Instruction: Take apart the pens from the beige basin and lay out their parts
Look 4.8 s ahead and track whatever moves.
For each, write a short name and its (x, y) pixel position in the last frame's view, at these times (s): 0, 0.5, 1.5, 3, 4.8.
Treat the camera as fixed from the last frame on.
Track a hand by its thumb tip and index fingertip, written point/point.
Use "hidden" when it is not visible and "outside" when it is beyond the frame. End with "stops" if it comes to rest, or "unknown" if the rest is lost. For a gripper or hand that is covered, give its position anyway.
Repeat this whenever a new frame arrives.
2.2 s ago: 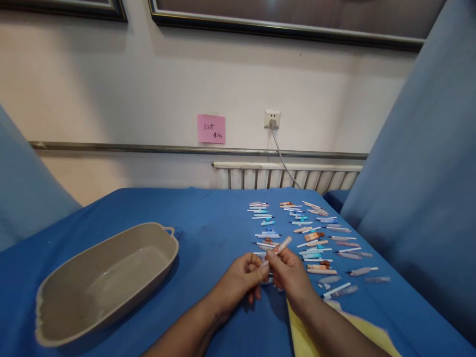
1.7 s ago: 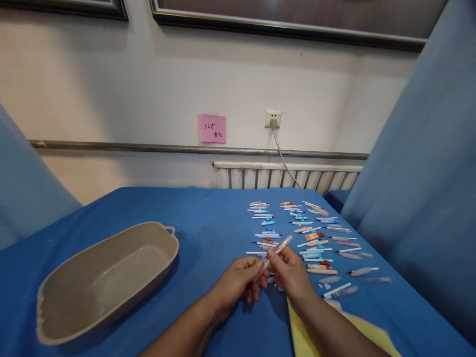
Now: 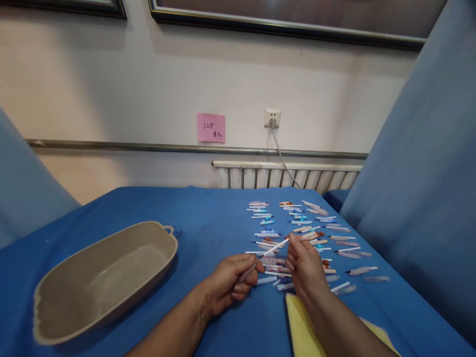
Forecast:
pale pink pen barrel: (295, 238) (298, 240) (251, 294) (258, 278) (306, 199)
translucent pen grip section: (249, 270) (239, 264) (219, 252) (254, 278) hidden
white pen refill: (274, 248) (267, 260) (225, 239) (257, 261) (301, 195)
left hand: (260, 257)/(262, 272) (227, 272)/(228, 273) (228, 240)/(221, 250) (265, 280)/(266, 283) unknown
right hand: (290, 234)/(294, 246) (283, 240)/(285, 250) (238, 307)/(243, 313) (259, 259)/(246, 270) (302, 196)/(303, 195)

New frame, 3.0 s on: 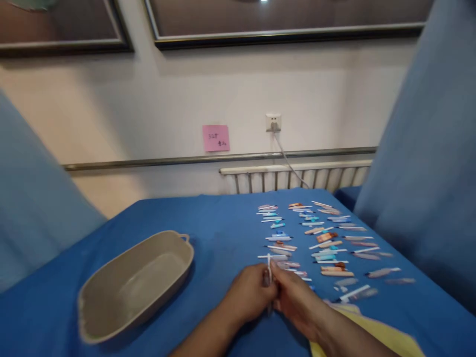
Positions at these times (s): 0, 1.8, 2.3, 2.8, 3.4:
beige plastic basin: (137, 284) (137, 284) (137, 284) (137, 284) (195, 239)
pale pink pen barrel: (271, 281) (316, 198) (316, 202) stops
white pen refill: (269, 264) (310, 192) (315, 196) stops
right hand: (270, 262)/(259, 273) (312, 195)/(313, 194) (316, 190)/(316, 189) (306, 218)/(302, 215) (308, 249)/(305, 245)

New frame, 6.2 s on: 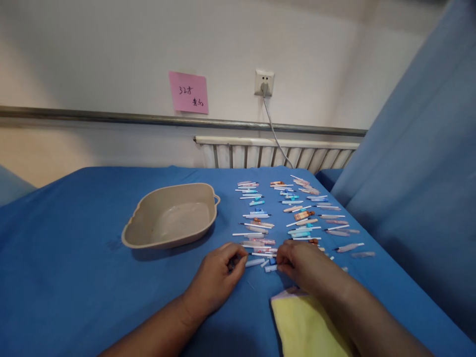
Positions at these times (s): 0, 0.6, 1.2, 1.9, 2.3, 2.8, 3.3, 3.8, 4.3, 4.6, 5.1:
long pale blue pen section: (253, 263) (254, 263) (253, 263) (251, 256) (247, 258) (242, 252) (243, 261) (241, 257) (244, 266) (241, 262) (245, 268)
short blue pen barrel: (271, 269) (274, 273) (275, 239) (280, 234) (271, 242) (271, 246) (277, 251) (262, 266) (274, 251) (275, 251) (284, 243)
small white pen insert: (265, 263) (265, 263) (265, 263) (265, 263) (265, 263) (265, 263) (265, 263) (261, 262) (256, 260) (255, 258) (264, 248)
left hand: (245, 259)/(248, 262) (245, 262)/(251, 263) (249, 269)/(255, 265) (246, 260)/(254, 258) (244, 263)/(249, 261) (244, 257)/(248, 254) (242, 269)/(250, 265) (243, 263)/(248, 263) (258, 268)/(261, 262) (256, 263)/(256, 258) (251, 258)/(257, 255)
right hand: (287, 267)/(279, 268) (281, 278)/(278, 274) (277, 244)/(281, 244) (279, 232)/(278, 228) (269, 248)/(272, 246) (269, 250)/(269, 253) (274, 254)/(272, 257) (268, 268)/(261, 267) (260, 253)/(262, 258) (262, 252)/(264, 256) (268, 242)/(270, 248)

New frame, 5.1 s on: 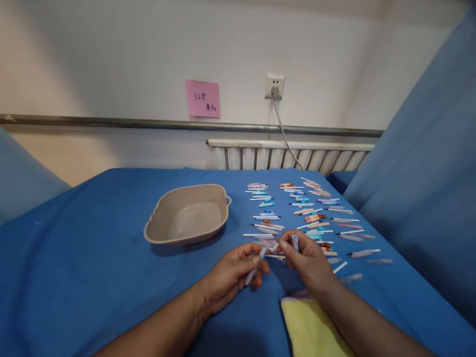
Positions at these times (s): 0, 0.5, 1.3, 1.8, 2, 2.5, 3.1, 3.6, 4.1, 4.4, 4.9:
short blue pen barrel: (295, 243) (291, 250) (267, 279) (293, 254) (290, 253) (288, 259) (288, 263) (290, 256) (289, 257) (290, 258) (285, 263)
small white pen insert: (274, 247) (269, 256) (261, 252) (266, 256) (267, 258) (267, 261) (268, 263) (267, 260) (267, 261) (268, 262) hidden
left hand: (262, 257)/(268, 254) (268, 261)/(271, 259) (264, 258)/(261, 262) (267, 263)/(266, 269) (267, 264)/(268, 270) (268, 265)/(268, 271) (267, 268)/(269, 274) (266, 265)/(268, 270) (266, 266)/(268, 272) (266, 268)/(269, 273) (268, 269)/(273, 273)
right hand: (279, 242)/(281, 247) (277, 250)/(277, 253) (267, 288)/(262, 285) (278, 254)/(277, 258) (279, 255)/(276, 258) (289, 264)/(276, 263) (286, 267)/(272, 265) (279, 258)/(275, 261) (279, 260)/(276, 264) (278, 260)/(277, 264) (273, 264)/(274, 269)

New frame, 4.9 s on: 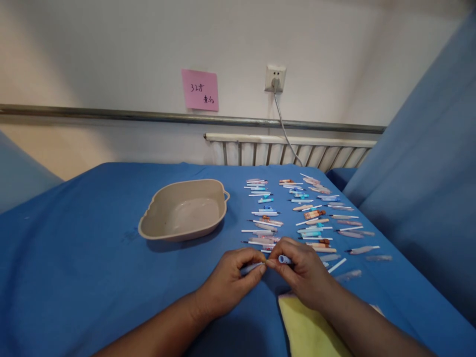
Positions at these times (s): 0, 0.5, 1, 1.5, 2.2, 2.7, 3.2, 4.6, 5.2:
short blue pen barrel: (284, 260) (285, 255) (296, 239) (290, 250) (288, 250) (287, 252) (285, 253) (288, 253) (299, 239)
white pen refill with dark tip: (275, 253) (275, 253) (275, 253) (275, 253) (275, 253) (272, 253) (272, 255) (276, 244) (286, 233)
left hand: (266, 266)/(271, 270) (268, 265)/(269, 270) (268, 259)/(265, 263) (257, 244)/(255, 252) (255, 243)/(254, 251) (256, 243)/(255, 251) (257, 243)/(255, 252) (257, 244)/(255, 252) (267, 254)/(263, 265)
right hand: (271, 261)/(272, 266) (269, 256)/(272, 263) (281, 239)/(284, 250) (290, 251)/(285, 254) (291, 254)/(287, 253) (289, 255)/(287, 253) (291, 258)/(287, 254) (291, 259)/(284, 253) (281, 238)/(281, 244)

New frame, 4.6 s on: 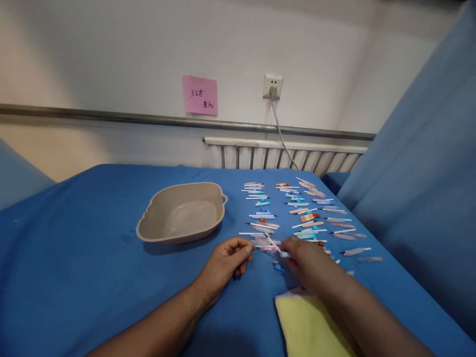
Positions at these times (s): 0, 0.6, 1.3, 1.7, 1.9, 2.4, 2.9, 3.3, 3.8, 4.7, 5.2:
short blue pen barrel: (285, 255) (295, 240) (294, 243) (293, 244) (292, 246) (289, 252) (287, 257) (301, 246) (288, 253) (295, 230) (294, 230)
white pen refill with dark tip: (273, 244) (283, 232) (279, 235) (279, 236) (279, 237) (274, 244) (275, 248) (270, 248) (264, 255) (261, 236) (263, 238)
left hand: (254, 246)/(253, 254) (264, 256)/(260, 266) (265, 259)/(262, 267) (265, 258)/(262, 265) (267, 261)/(265, 266) (271, 269)/(268, 266) (268, 267)/(267, 269) (269, 266)/(267, 268) (270, 269)/(267, 267) (256, 245)/(254, 254) (258, 247)/(255, 256)
right hand: (287, 260)/(281, 255) (278, 240)/(278, 245) (276, 244)/(276, 248) (275, 244)/(276, 248) (274, 246)/(275, 250) (270, 253)/(271, 254) (266, 262)/(265, 262) (278, 245)/(281, 249) (266, 256)/(274, 262) (298, 219)/(288, 220) (296, 221)/(286, 224)

